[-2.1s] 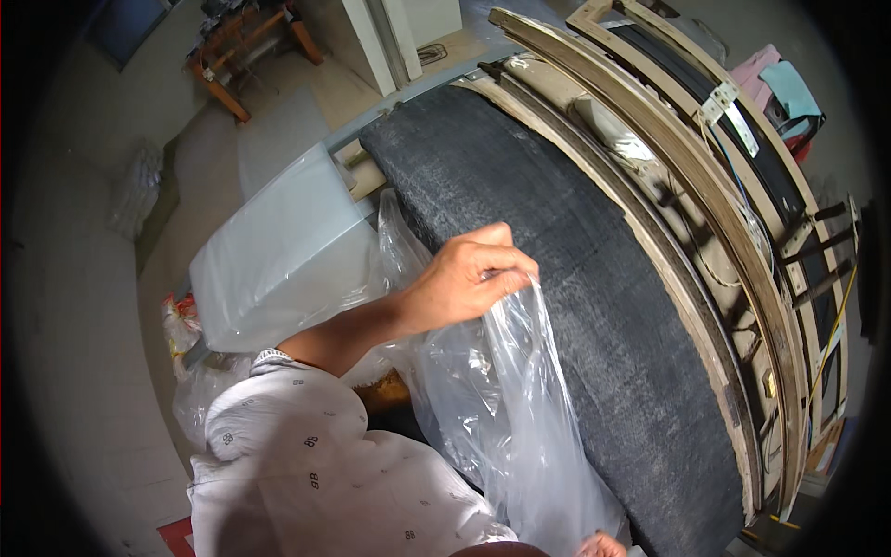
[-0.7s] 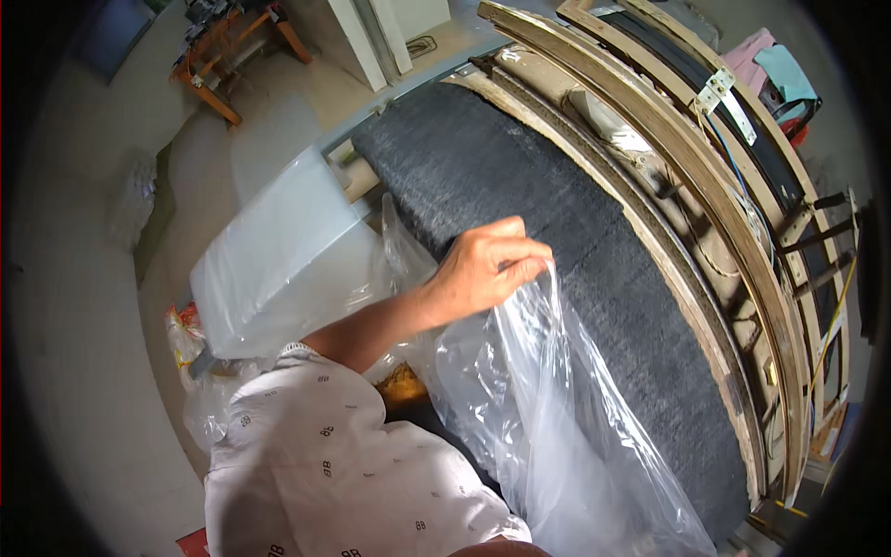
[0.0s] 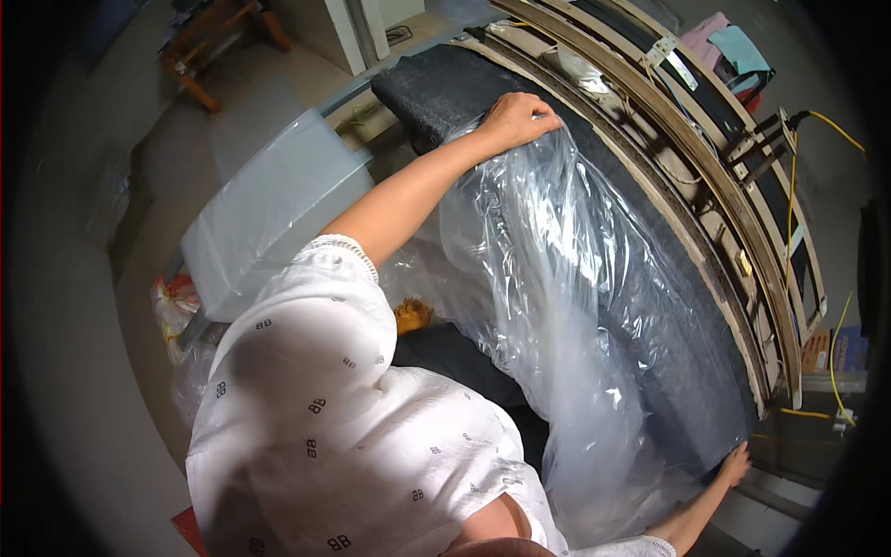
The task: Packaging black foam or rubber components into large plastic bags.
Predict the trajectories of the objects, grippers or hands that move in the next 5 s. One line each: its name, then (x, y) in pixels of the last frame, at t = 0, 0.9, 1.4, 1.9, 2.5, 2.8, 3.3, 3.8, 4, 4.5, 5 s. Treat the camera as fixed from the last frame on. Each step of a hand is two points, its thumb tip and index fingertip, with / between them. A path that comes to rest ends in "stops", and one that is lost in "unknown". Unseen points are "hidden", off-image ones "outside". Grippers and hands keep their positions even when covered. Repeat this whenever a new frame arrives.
large clear plastic bag: (578, 320) (553, 270) (580, 286) (662, 430) (615, 393) (613, 392) (610, 380) (641, 341) (619, 334) (623, 320) (626, 322)
left hand: (568, 130)/(561, 124) (595, 140)/(586, 130) (583, 124)/(582, 122) (525, 71)/(518, 66) (449, 47)/(448, 44) (450, 47)/(449, 44) (374, 35)/(377, 37) (420, 11)/(427, 5) (468, 23)/(466, 22) (469, 16)/(464, 15) (440, 7)/(444, 13)
right hand: (748, 455)/(752, 460) (622, 176)/(625, 171) (680, 489)/(696, 472) unknown

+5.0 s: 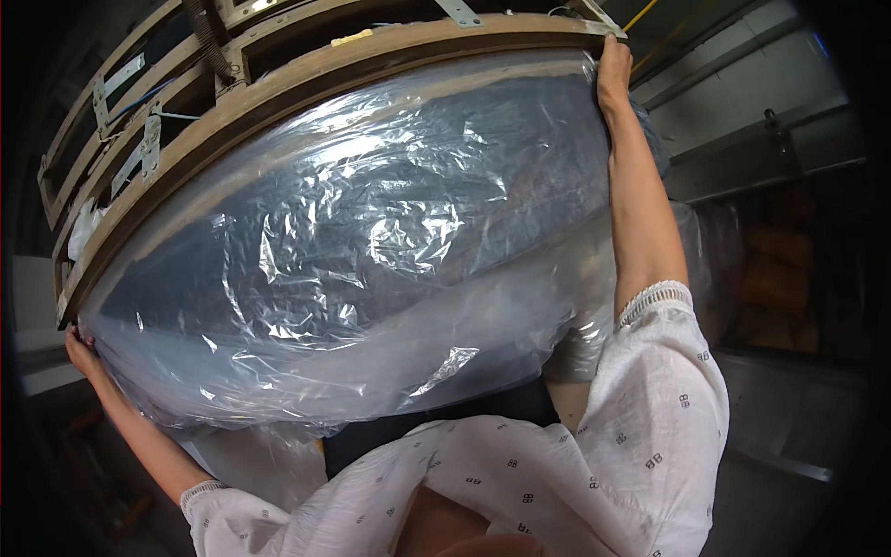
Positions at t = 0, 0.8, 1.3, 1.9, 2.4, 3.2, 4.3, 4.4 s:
large clear plastic bag: (362, 251) (359, 337) (461, 368) (478, 346) (400, 380) (338, 382) (337, 334) (326, 331)
right hand: (606, 34)/(606, 41) (503, 157)/(497, 154) (535, 242)/(535, 209) (544, 260)/(526, 208) (523, 237)/(534, 239) (732, 163)/(737, 152) (562, 63)/(558, 52) (525, 69)/(517, 60)

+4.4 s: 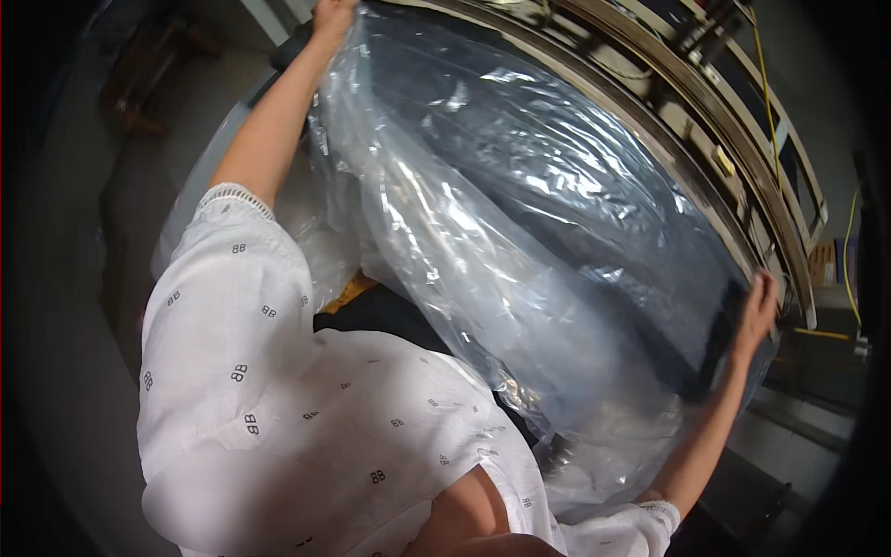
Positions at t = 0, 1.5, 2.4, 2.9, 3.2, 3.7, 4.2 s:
large clear plastic bag: (522, 237) (598, 342) (548, 289) (537, 286) (541, 294) (522, 233) (521, 204)
left hand: outside (342, 6)/(336, 5) (194, 31)/(192, 32) (145, 101)/(147, 94) (161, 112)/(164, 105) outside outside
right hand: (754, 277)/(754, 269) (781, 486)/(798, 488) (704, 323)/(726, 302) (713, 288)/(730, 271) (734, 268)/(738, 261) (778, 322)/(780, 320) (781, 312)/(781, 316)

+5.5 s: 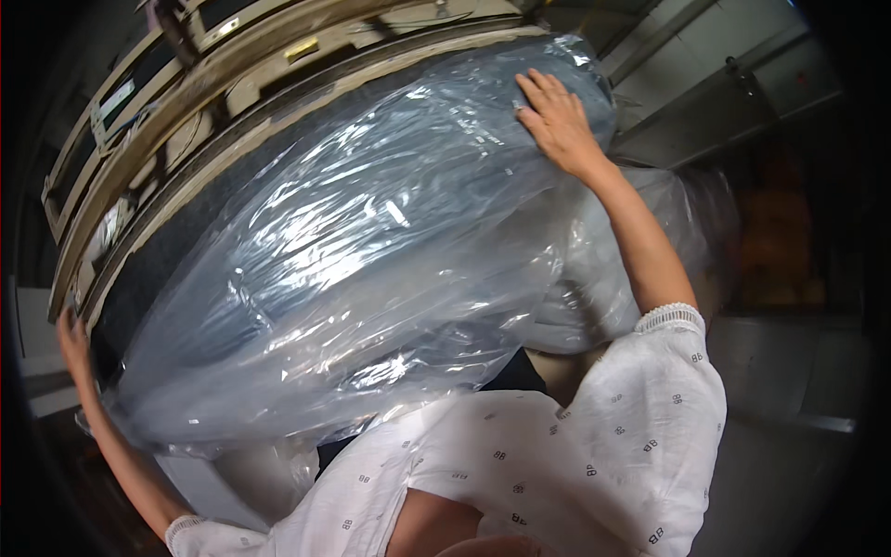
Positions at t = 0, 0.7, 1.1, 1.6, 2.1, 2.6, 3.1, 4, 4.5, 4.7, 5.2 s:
large clear plastic bag: (376, 258) (358, 304) (346, 319) (348, 320) (292, 298) (304, 262) (301, 260) (365, 283) (383, 293) (379, 311) (349, 402)
left hand: (68, 326)/(62, 315) (116, 435)/(114, 433) (153, 478)/(149, 471) (189, 491)/(182, 483) (79, 387)/(77, 375) (87, 268)/(89, 270) (82, 286)/(86, 293) (312, 292)/(304, 266) (455, 370)/(460, 347) (122, 436)/(115, 395) (141, 421)/(65, 352)
right hand: (530, 115)/(538, 81) (439, 179)/(437, 119) (408, 139)/(399, 94) (398, 78)/(401, 62) outside (449, 24)/(459, 22) (473, 14)/(486, 19) (528, 105)/(524, 102) (551, 120)/(549, 112) (559, 108)/(555, 99) (580, 231)/(561, 185)

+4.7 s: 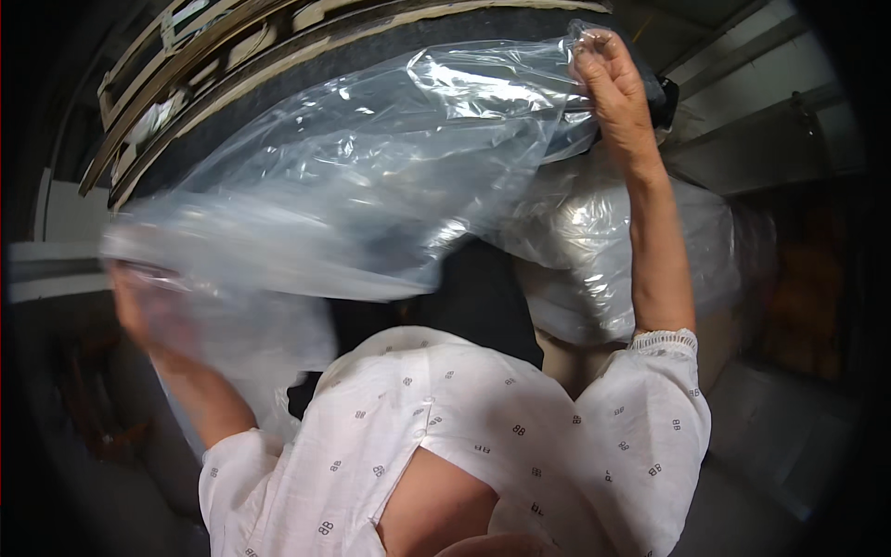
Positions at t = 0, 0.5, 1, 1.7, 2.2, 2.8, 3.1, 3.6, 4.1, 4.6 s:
large clear plastic bag: (362, 181) (264, 246) (292, 174) (415, 173) (381, 187) (431, 157) (432, 155) (445, 144) (183, 180) (183, 180)
large clear plastic bag: hidden hidden hidden hidden hidden (622, 254) (623, 262) (646, 276) (697, 312) (496, 241)
left hand: (126, 269)/(134, 238) (142, 187)/(117, 126) unknown
right hand: (579, 55)/(578, 47) (532, 110)/(517, 70) (607, 237)/(602, 231) (582, 55)/(593, 29) (656, 30)/(642, 26) (593, 194)/(594, 197) (615, 247)/(613, 247) (715, 307)/(714, 301) (651, 274)/(669, 264) (552, 344)/(521, 352)

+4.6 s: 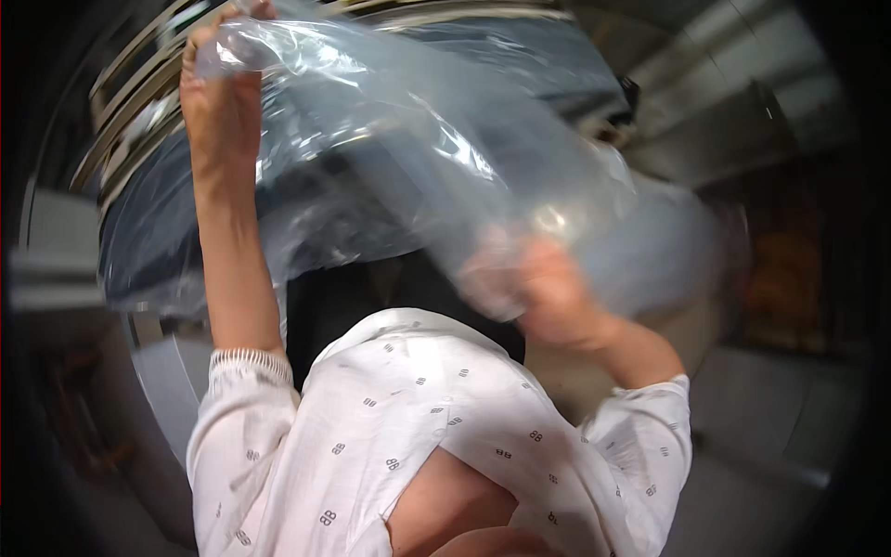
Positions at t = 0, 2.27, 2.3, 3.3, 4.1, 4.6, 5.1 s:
large clear plastic bag: (466, 160) (204, 279) (202, 281) (204, 275) (249, 283) (266, 256) (243, 259)
left hand: (236, 60)/(230, 50) (115, 251)/(119, 241) (114, 255)/(118, 243) (105, 281)/(104, 288) (100, 275)/(91, 269) (107, 268)/(108, 273) (102, 286)/(100, 283)
right hand: (527, 260)/(500, 273) (182, 189)/(190, 186) (182, 190)/(191, 186) (199, 180)/(213, 177) (425, 254)/(427, 261) (595, 134)/(602, 139) (578, 90)/(592, 99)

